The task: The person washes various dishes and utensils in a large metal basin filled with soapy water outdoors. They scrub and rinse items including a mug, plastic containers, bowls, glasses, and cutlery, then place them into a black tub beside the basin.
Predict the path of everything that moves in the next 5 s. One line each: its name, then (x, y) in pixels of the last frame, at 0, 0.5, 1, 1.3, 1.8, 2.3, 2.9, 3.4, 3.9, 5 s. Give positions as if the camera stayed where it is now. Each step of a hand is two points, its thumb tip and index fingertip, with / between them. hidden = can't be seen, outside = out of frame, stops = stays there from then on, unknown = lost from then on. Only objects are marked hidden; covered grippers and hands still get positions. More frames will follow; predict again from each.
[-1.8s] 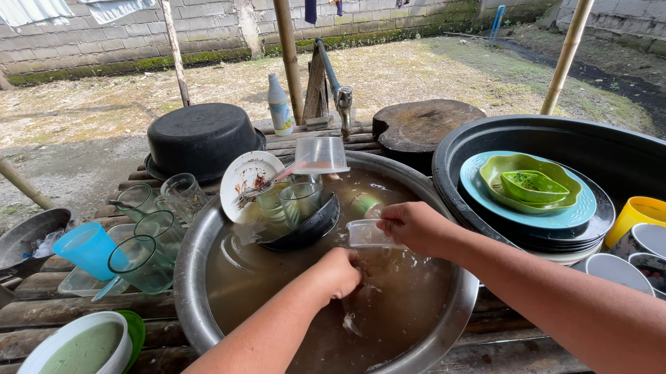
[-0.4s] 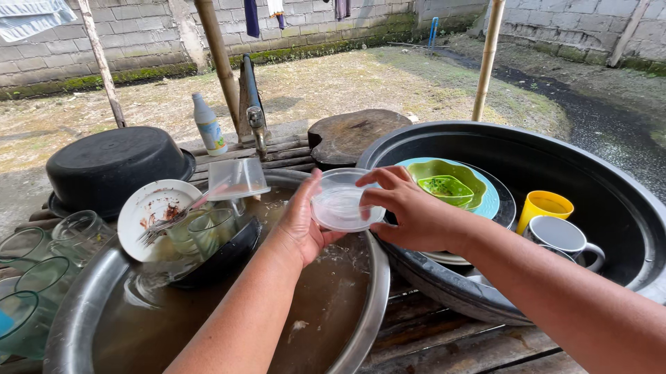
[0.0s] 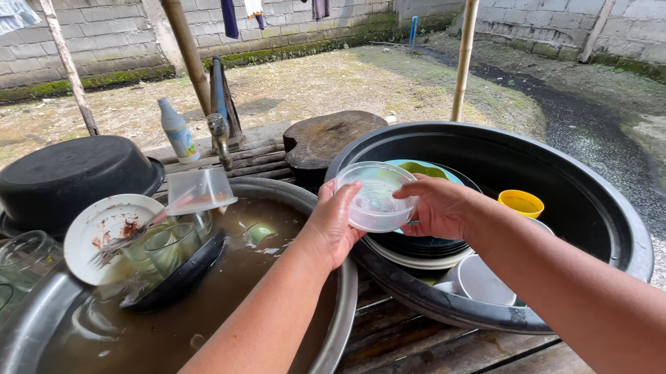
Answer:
shallow clear plastic container: (376, 196) (440, 155) (457, 161) (462, 164) (438, 171) (415, 201) (422, 196) stops
small green dish: (413, 196) (413, 196) (414, 194) (414, 196) (384, 176) (398, 182) (421, 182) stops
large black bowl: (185, 276) (185, 276) (185, 276) (185, 276) (185, 276) (185, 276) (185, 276) (185, 276) (202, 266) (198, 287)
left hand: (356, 180)/(348, 175) (378, 195)/(363, 190) (397, 188)/(382, 171) (403, 201)/(388, 178) (360, 174)/(361, 169) (374, 182)/(378, 183) (356, 190)/(358, 193) (272, 251)/(271, 252) (190, 297)/(181, 282) (157, 256)/(189, 262)
right hand: (397, 191)/(392, 182) (455, 163)/(457, 160) (482, 170)/(473, 166) (486, 172)/(478, 167) (458, 167)/(453, 169) (430, 176)/(436, 174) (366, 189)/(363, 189) (299, 252)/(299, 252) (252, 295)/(239, 273) (188, 242)/(209, 243)

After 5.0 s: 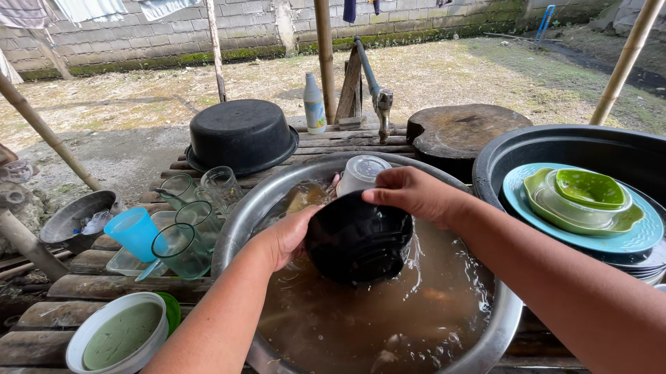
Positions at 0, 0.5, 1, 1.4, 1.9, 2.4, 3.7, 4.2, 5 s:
large black bowl: (358, 239) (398, 166) (385, 195) (353, 193) (384, 173) (493, 122) (639, 169) (654, 166) outside
left hand: (324, 205)/(342, 217) (340, 198)/(348, 223) (322, 188)/(351, 186) (313, 182)/(311, 178) (356, 179)/(346, 129) (446, 143)/(423, 120) (556, 220)/(539, 181) (551, 219)/(541, 183) (416, 248)/(410, 230)
right hand: (365, 197)/(371, 203) (466, 125)/(436, 150) (445, 137)/(433, 157) (438, 204)/(433, 206) (401, 196)/(408, 187) (531, 154)/(518, 152) outside (656, 175)/outside (440, 209)/(436, 205)

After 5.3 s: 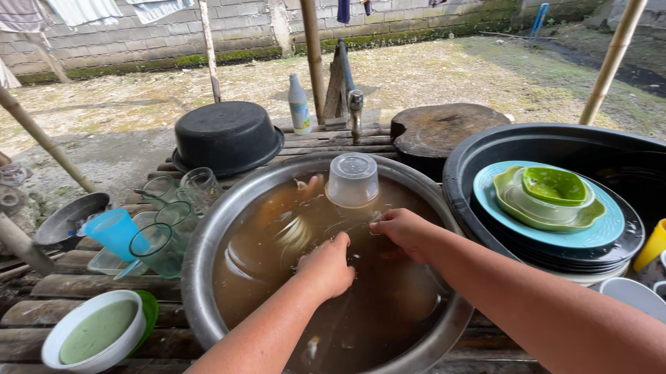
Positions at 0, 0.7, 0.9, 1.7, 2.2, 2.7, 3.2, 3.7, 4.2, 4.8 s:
green-tinted drinking glass: hidden (341, 205) (364, 193) (525, 226) (531, 250) stops
small black dish: hidden (349, 236) (363, 229) (395, 206) (407, 202) (442, 180) (543, 168) (555, 171) stops
left hand: (349, 272)/(343, 244) (358, 244)/(353, 234) (371, 234)/(371, 223) (397, 213)/(390, 210) (407, 209)/(405, 200) (435, 182)/(428, 171) (409, 224)/(399, 212) (370, 274)/(370, 240) (330, 277)/(337, 259) (365, 227)/(363, 231)
right hand: (370, 226)/(372, 229) (378, 184)/(374, 198) (400, 172)/(395, 190) (505, 200)/(530, 207) (503, 236)/(523, 246) (456, 197)/(460, 184) (554, 184)/(541, 174) (417, 226)/(416, 214) (415, 246)/(410, 229) (419, 168)/(422, 166)

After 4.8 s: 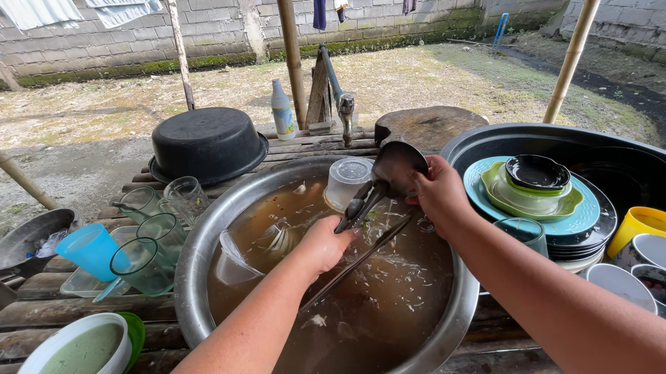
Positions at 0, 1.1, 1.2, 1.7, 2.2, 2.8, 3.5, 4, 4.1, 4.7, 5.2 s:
metal ladle: (380, 187) (330, 137) (329, 136) (340, 170) (373, 176) (502, 175) (646, 187) (660, 192) (658, 190) (631, 197) (631, 197)
metal tongs: (356, 260) (370, 191) (372, 185) (358, 158) (435, 131) (518, 137) (648, 166) (631, 169) (620, 177) (642, 195) (642, 195)
left hand: (360, 230)/(357, 234) (333, 139)/(338, 143) (324, 133)/(329, 137) (318, 142)/(316, 140) (334, 140)/(342, 141) (453, 149)/(443, 150) (513, 210)/(500, 178) (519, 215)/(508, 182) (519, 215)/(508, 182) (463, 201)/(458, 178) (397, 259)/(381, 235)
right hand: (409, 170)/(411, 168) (349, 251)/(344, 225) (348, 245)/(345, 230) (385, 212)/(390, 212) (465, 182)/(475, 185) (513, 213)/(520, 205) (648, 208)/(652, 209) (663, 214)/(662, 178) (664, 214)/(659, 176) (540, 180)/(540, 166) (434, 213)/(425, 209)

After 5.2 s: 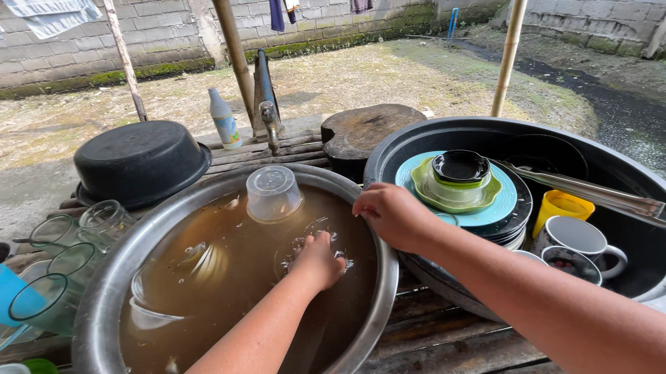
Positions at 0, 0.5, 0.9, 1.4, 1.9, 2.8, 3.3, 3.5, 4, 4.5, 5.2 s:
shallow clear plastic container: (457, 188) (457, 188) (457, 188) (457, 188) (457, 188) (457, 188) (457, 188) (457, 188) (457, 188) (457, 188) (495, 149)
small green dish: (459, 183) (459, 183) (459, 183) (459, 183) (459, 183) (459, 183) (459, 183) (459, 183) (459, 183) (459, 183) (494, 144)
small black dish: (460, 166) (460, 166) (460, 166) (460, 166) (460, 166) (460, 166) (460, 166) (460, 166) (460, 166) (460, 166) (495, 128)
black plate: hidden hidden hidden (309, 243) (315, 170) (213, 251) (224, 214) (243, 182) (333, 175) (357, 156) (420, 164)
light blue plate: (456, 199) (456, 199) (456, 199) (456, 199) (456, 199) (456, 199) (456, 199) (456, 199) (456, 199) (456, 193) (496, 160)
green scalloped plate: (456, 194) (456, 194) (456, 194) (456, 194) (456, 194) (456, 194) (456, 194) (456, 194) (456, 194) (456, 194) (501, 154)
left hand: (340, 264)/(326, 241) (299, 296)/(306, 280) (286, 289)/(283, 273) (287, 274)/(284, 262) (266, 213)/(285, 238) (237, 204)/(252, 206) (202, 173)/(207, 163) (215, 163)/(231, 158) (295, 164)/(305, 162) (314, 151)/(301, 141) (366, 156)/(367, 149)
right hand: (365, 217)/(358, 214) (353, 279)/(342, 274) (340, 256)/(338, 243) (342, 175)/(348, 158) (394, 114)/(400, 109) (309, 190)/(295, 190) (300, 219)/(312, 208) (345, 180)/(347, 175) (499, 178)/(502, 167) (500, 193)/(502, 196) (549, 167)/(537, 168)

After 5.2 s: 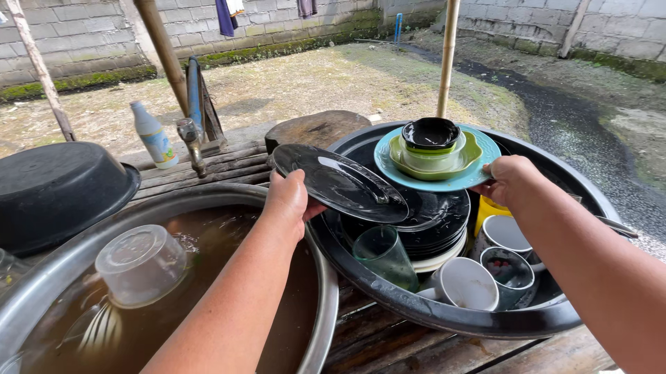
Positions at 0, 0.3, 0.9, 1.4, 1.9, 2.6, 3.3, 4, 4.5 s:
shallow clear plastic container: (431, 155) (431, 152) (403, 178) (394, 192) stops
small green dish: (431, 149) (431, 148) (402, 173) (394, 187) stops
small black dish: (431, 133) (432, 132) (401, 158) (393, 171) stops
black plate: (340, 183) (375, 179) (412, 236) stops
light blue plate: (436, 164) (436, 163) (409, 185) (397, 203) stops
green scalloped plate: (435, 160) (436, 158) (407, 183) (396, 198) stops
deep translucent plastic tub: (142, 265) (142, 265) (142, 265) (142, 265) (149, 263) (109, 302) (57, 331) (80, 320) (88, 311)
left hand: (302, 169)/(304, 161) (333, 170)/(339, 171) (366, 187)/(350, 200) (281, 186)/(276, 176) (197, 248)/(151, 215) (143, 249)/(157, 248) (118, 274)/(135, 266) (132, 274)/(140, 264) (136, 272)/(140, 257)
right hand: (488, 166)/(478, 167) (488, 167)/(479, 169) (459, 184)/(451, 182) (416, 166)/(430, 152) (297, 207)/(293, 201) (188, 253)/(182, 259) (170, 268)/(168, 264) (188, 259)/(193, 264) (204, 249)/(203, 260)

